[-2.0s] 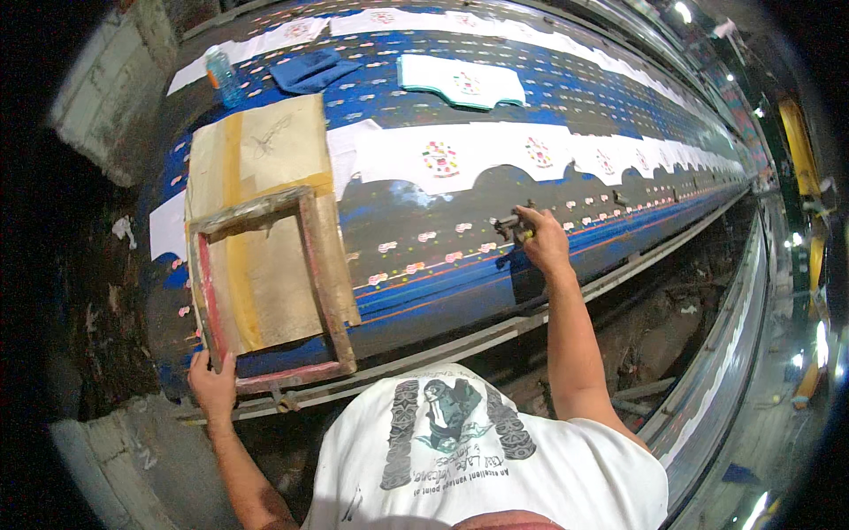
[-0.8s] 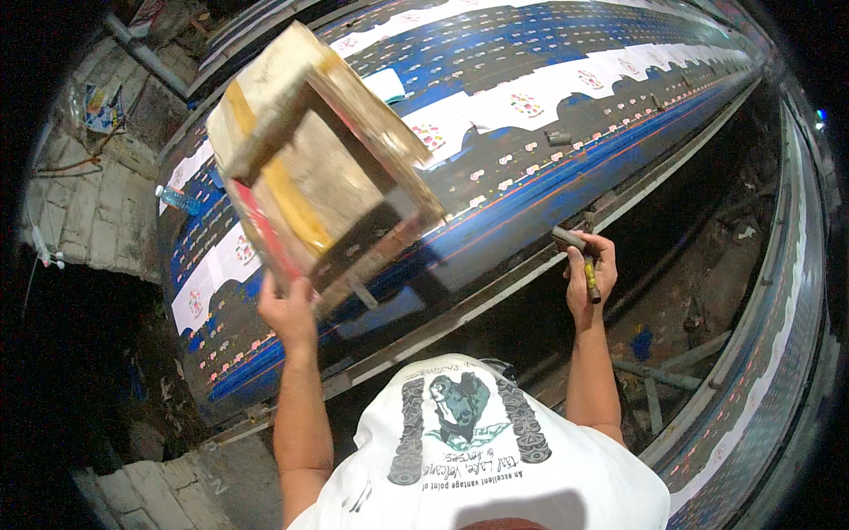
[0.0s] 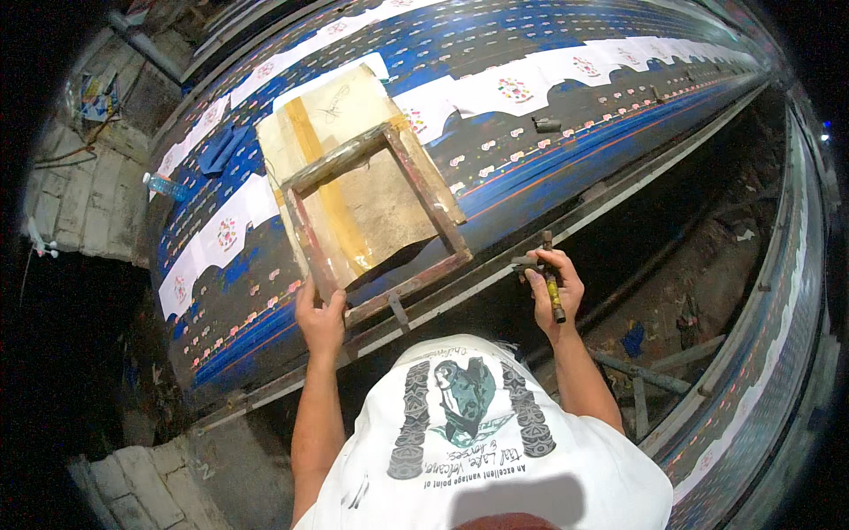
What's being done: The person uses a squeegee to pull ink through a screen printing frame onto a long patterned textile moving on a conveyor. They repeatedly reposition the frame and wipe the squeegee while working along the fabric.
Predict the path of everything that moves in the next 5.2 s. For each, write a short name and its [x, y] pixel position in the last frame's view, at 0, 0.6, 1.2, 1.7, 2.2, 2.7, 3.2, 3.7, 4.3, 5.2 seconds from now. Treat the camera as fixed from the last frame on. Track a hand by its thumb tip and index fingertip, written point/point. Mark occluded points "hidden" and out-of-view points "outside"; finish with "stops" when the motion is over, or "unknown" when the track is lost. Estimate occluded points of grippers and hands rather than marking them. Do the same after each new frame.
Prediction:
wooden screen printing frame with cardboard backing: [361, 192] [362, 196] [353, 194] [349, 200] [348, 205] [350, 198] [352, 199] [354, 202] stops
metal wrench with yellow-taped handle: [552, 285] [526, 295] [531, 297] [464, 308] [445, 323] [446, 329] [451, 345] [443, 350] [444, 360] [439, 394]
small metal rail clamp: [525, 262] [492, 273] [499, 265] [441, 286] hidden hidden hidden hidden hidden hidden
left hand: [338, 293]/[315, 271] [352, 293]/[338, 279] [364, 287]/[346, 271] [359, 283]/[338, 264] [358, 302]/[346, 281] [399, 310]/[416, 282] [411, 303]/[416, 285] stops
right hand: [528, 270]/[535, 253] [499, 280]/[503, 262] [506, 273]/[510, 255] [446, 292]/[436, 276] [436, 307]/[429, 290] [433, 313]/[433, 290] [446, 334]/[448, 319] [444, 341]/[439, 325] [447, 350]/[440, 337] [442, 383]/[436, 371]

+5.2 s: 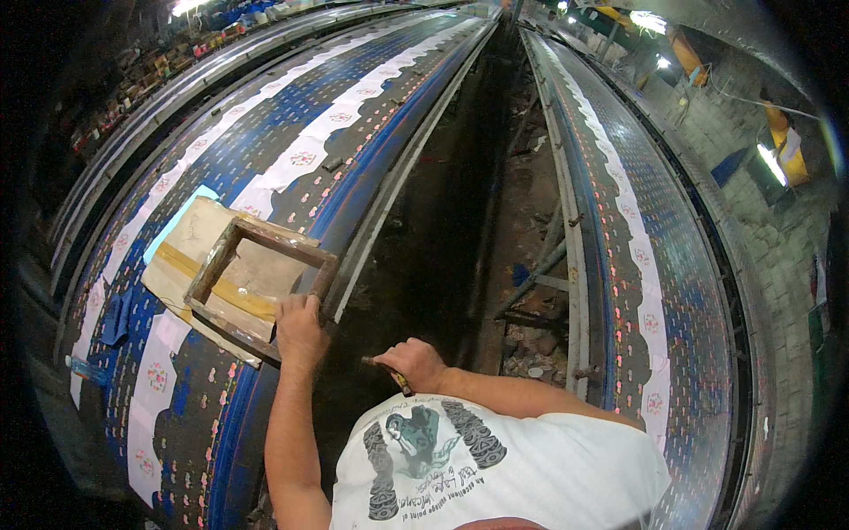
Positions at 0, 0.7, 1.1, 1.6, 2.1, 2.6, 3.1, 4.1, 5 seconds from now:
metal wrench with yellow-taped handle: [397, 378] [382, 342] [372, 339] [374, 330] [372, 340] [357, 346] [365, 352] [379, 347] [376, 325]
right hand: [391, 369]/[378, 361] [378, 334]/[360, 322] [365, 328]/[348, 317] [355, 330]/[354, 330] [355, 343]/[355, 343] [357, 347]/[340, 326] [358, 334]/[341, 321] [363, 336]/[359, 325] [356, 323]/[355, 339]

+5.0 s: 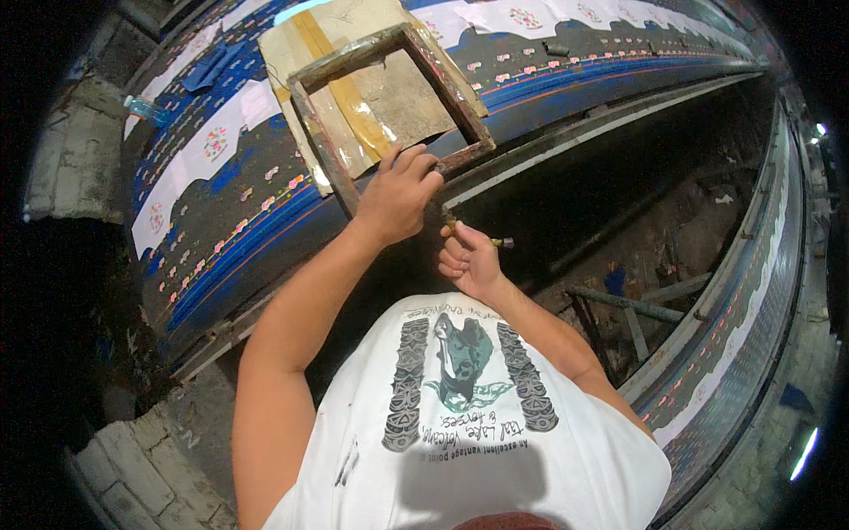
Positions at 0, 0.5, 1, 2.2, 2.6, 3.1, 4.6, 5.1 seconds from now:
wooden screen printing frame with cardboard backing: [374, 90] [370, 95] [370, 96] [341, 109] [359, 104] [361, 111] [539, 41] [545, 44]
metal wrench with yellow-taped handle: [478, 238] [548, 230] [485, 211] [564, 160] [551, 89] [560, 88] [684, 144] [682, 147]
small metal rail clamp: [556, 49] [556, 49] [556, 49] [556, 49] [554, 56] [553, 67] [684, 129] [682, 128]
left hand: [419, 197]/[433, 181] [359, 182]/[335, 173] [355, 181]/[329, 173] [309, 200]/[290, 194] [321, 205]/[304, 212] [319, 222]/[287, 202] [527, 93]/[500, 78] [537, 101]/[509, 85]
right hand: [460, 220]/[446, 234] [534, 212]/[528, 215] [456, 202]/[452, 209] [565, 159]/[564, 137] [550, 84]/[552, 64] [557, 82]/[555, 71] [670, 132]/[673, 126] [673, 135]/[670, 124]

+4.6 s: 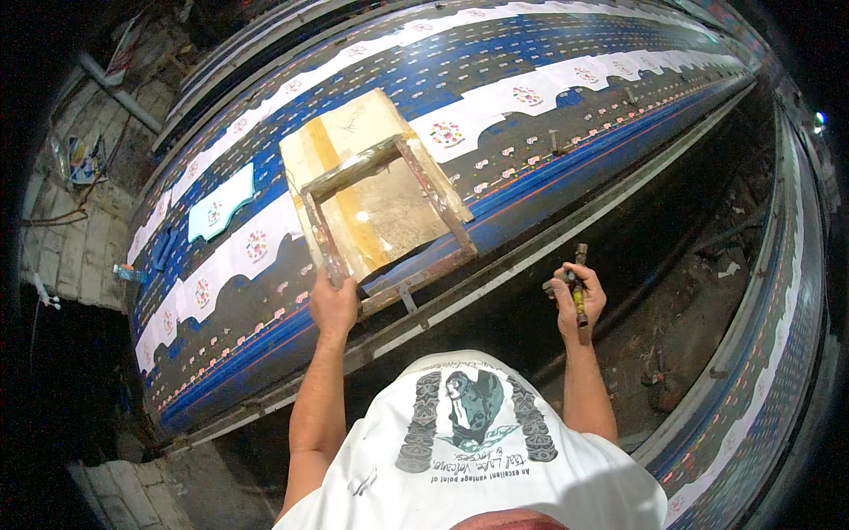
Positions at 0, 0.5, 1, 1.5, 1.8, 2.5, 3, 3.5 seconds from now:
wooden screen printing frame with cardboard backing: [375, 196] [379, 201] [382, 201] [378, 200] [377, 208] [360, 220] [353, 212] [371, 209]
metal wrench with yellow-taped handle: [578, 291] [577, 296] [574, 310] [540, 303] [489, 308] [462, 319] [458, 317] [463, 354]
small metal rail clamp: [554, 286] [554, 284] [552, 298] [507, 295] [464, 299] [427, 307] [425, 302] hidden
left hand: [350, 278]/[330, 262] [355, 289]/[335, 270] [357, 288]/[343, 271] [361, 284]/[341, 262] [363, 281]/[347, 262] [362, 287]/[346, 264] [406, 311]/[405, 274] [425, 303]/[440, 279]
right hand: [554, 279]/[564, 266] [558, 284]/[561, 262] [551, 298]/[556, 282] [514, 294]/[515, 273] [469, 295]/[467, 277] [451, 301]/[442, 286] [449, 301]/[442, 277] [461, 342]/[459, 326]

